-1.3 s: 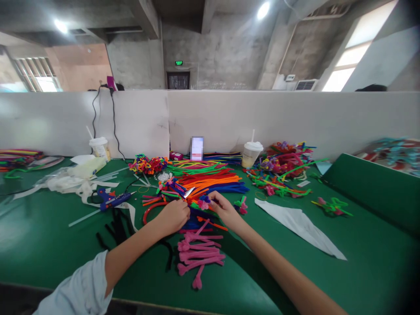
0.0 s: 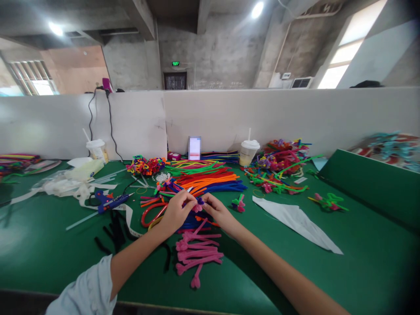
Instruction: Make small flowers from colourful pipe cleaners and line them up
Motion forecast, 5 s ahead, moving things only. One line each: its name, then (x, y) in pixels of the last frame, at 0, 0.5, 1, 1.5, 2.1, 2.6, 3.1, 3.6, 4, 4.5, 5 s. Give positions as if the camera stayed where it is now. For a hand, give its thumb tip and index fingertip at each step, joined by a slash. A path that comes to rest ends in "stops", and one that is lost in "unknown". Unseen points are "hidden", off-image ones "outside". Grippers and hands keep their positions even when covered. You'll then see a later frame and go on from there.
blue and pink pipe-cleaner flower: (198, 205) (198, 205) (199, 205) (199, 205) (237, 201) (249, 211) stops
blue, pink and orange pipe-cleaner flower: hidden hidden hidden hidden hidden hidden hidden hidden (172, 183) (180, 187) (195, 195)
left hand: (195, 200)/(195, 206) (193, 201)/(194, 206) (195, 203)/(197, 207) (195, 203)/(198, 206) (188, 198)/(191, 201) (189, 202)/(191, 206) (185, 196)/(186, 200) (164, 180)/(165, 182) (169, 177)/(166, 180) (172, 178)/(168, 184) (95, 199)/(113, 195)
right hand: (201, 202)/(203, 206) (202, 203)/(203, 206) (202, 203)/(203, 206) (202, 202)/(203, 206) (239, 191)/(236, 193) (254, 205)/(251, 207) (255, 205)/(251, 203) (234, 191)/(231, 192) (208, 192)/(205, 196) (187, 187)/(182, 188) (200, 199)/(194, 199)

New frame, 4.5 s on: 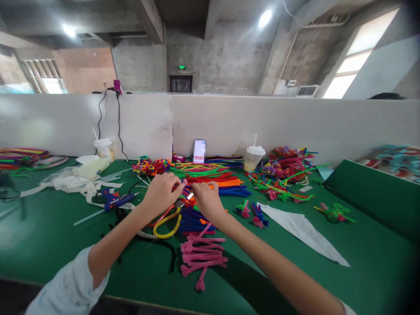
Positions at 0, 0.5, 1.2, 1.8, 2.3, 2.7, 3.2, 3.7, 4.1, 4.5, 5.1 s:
blue, pink and orange pipe-cleaner flower: (187, 189) (201, 198) (202, 202) (205, 203) stops
blue hot glue gun: (117, 200) (117, 200) (114, 197) (155, 214) (173, 220) (173, 222) (173, 223) (173, 224) (172, 224) (171, 224) (151, 209)
left hand: (180, 180)/(175, 186) (102, 197)/(119, 193) (98, 191)/(113, 189) (134, 202)/(152, 203) (155, 207)/(167, 208) (157, 210)/(165, 210) (158, 211)/(165, 211) (158, 213)/(166, 212) (158, 213)/(165, 212) (158, 211)/(165, 211) (134, 198)/(146, 198)
right hand: (193, 190)/(188, 190) (205, 202)/(200, 202) (208, 204)/(203, 206) (209, 203)/(205, 206) (205, 206)/(202, 212) (206, 206)/(203, 212) (206, 206)/(200, 209) (205, 207)/(200, 211) (205, 207)/(202, 213) (203, 206)/(204, 214) (208, 205)/(209, 212)

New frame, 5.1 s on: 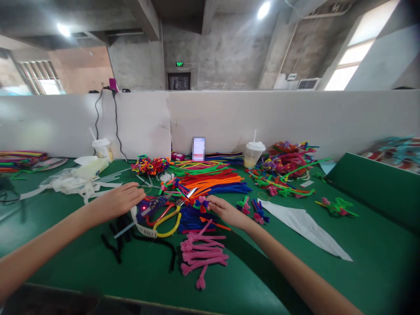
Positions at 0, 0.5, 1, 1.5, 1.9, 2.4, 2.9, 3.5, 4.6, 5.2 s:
blue, pink and orange pipe-cleaner flower: (203, 204) (204, 205) (204, 204) (209, 203) (211, 200) stops
blue hot glue gun: (150, 208) (119, 202) stops
left hand: (132, 197)/(145, 198) (107, 198)/(116, 195) (111, 190)/(123, 187) (171, 192)/(170, 195) (173, 176)/(173, 179) (171, 177)/(169, 173) (170, 174)/(169, 174) (181, 170)/(181, 173) (207, 201)/(205, 203) (207, 202)/(205, 204)

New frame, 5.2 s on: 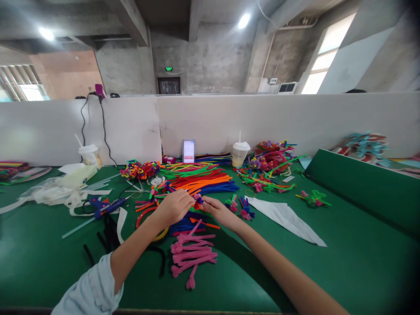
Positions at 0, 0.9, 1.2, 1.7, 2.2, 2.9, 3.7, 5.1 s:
blue, pink and orange pipe-cleaner flower: (198, 200) (199, 201) (199, 199) (223, 197) (220, 201) (214, 199) stops
left hand: (195, 203)/(193, 205) (194, 203)/(196, 205) (191, 199)/(192, 200) (182, 192)/(182, 193) (178, 190)/(180, 193) (147, 184)/(149, 184) (147, 176)/(148, 179) (179, 194)/(181, 189)
right hand: (201, 201)/(203, 209) (201, 202)/(203, 209) (202, 201)/(202, 208) (224, 191)/(218, 193) (223, 197)/(218, 198) (218, 185)/(211, 189) (201, 205)/(196, 210) (182, 203)/(177, 201)

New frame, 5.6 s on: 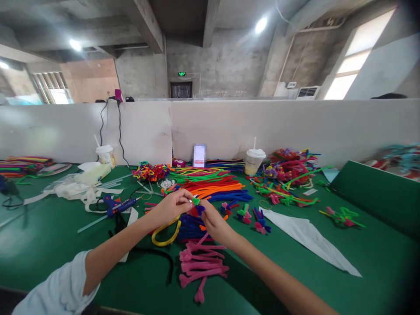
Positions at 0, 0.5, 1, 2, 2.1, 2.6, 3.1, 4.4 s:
green, blue and pink pipe-cleaner flower: (197, 206) (198, 212) (197, 212) (197, 213) (198, 213) (199, 212) (201, 211) (206, 204)
left hand: (194, 206)/(194, 203) (197, 209)/(198, 209) (196, 207)/(197, 209) (198, 206)/(199, 202) (198, 208)/(199, 199) (199, 210)/(199, 197) (197, 210)/(193, 200) (140, 190)/(146, 190)
right hand: (199, 211)/(191, 209) (196, 214)/(188, 215) (196, 213)/(188, 216) (196, 215)/(193, 223) (196, 214)/(193, 223) (199, 215)/(195, 220) (201, 212)/(199, 220) (208, 208)/(202, 210)

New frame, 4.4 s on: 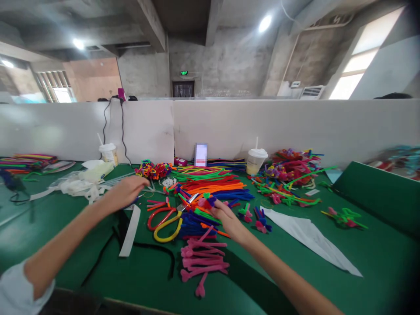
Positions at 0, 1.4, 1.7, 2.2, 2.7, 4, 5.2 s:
green, blue and pink pipe-cleaner flower: (207, 202) (204, 205) (204, 204) (199, 210) (198, 212) (198, 213) (206, 210)
blue hot glue gun: hidden (124, 198) (142, 210) (166, 224) (169, 227) (169, 227) (117, 206)
left hand: (143, 188)/(148, 187) (110, 191)/(123, 189) (124, 199)/(139, 197) (151, 209)/(160, 210) (154, 211)/(161, 212) (155, 211)/(160, 213) (103, 197)/(117, 193)
right hand: (209, 205)/(203, 208) (210, 204)/(207, 206) (209, 203)/(206, 206) (203, 207)/(202, 211) (203, 209)/(201, 212) (202, 209)/(202, 215) (211, 207)/(217, 215)

